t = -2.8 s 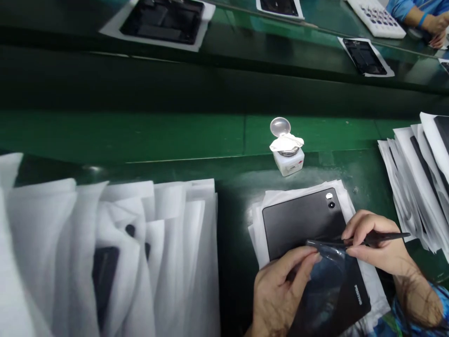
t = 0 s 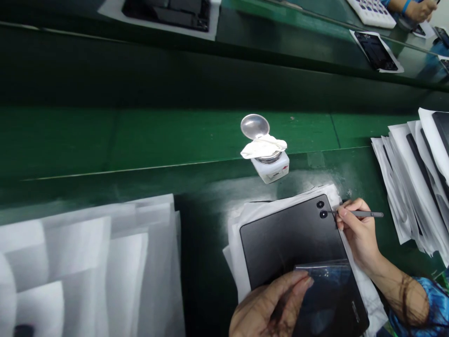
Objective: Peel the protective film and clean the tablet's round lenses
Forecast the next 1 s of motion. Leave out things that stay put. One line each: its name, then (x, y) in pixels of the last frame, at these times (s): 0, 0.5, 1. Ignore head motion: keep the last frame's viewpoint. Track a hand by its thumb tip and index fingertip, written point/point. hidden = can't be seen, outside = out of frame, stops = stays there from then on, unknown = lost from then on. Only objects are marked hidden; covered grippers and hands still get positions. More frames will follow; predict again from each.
black tweezers: (356, 214) (356, 214) (370, 249)
right hand: (339, 209)/(349, 216) (339, 209)/(348, 215) (343, 274)/(356, 271)

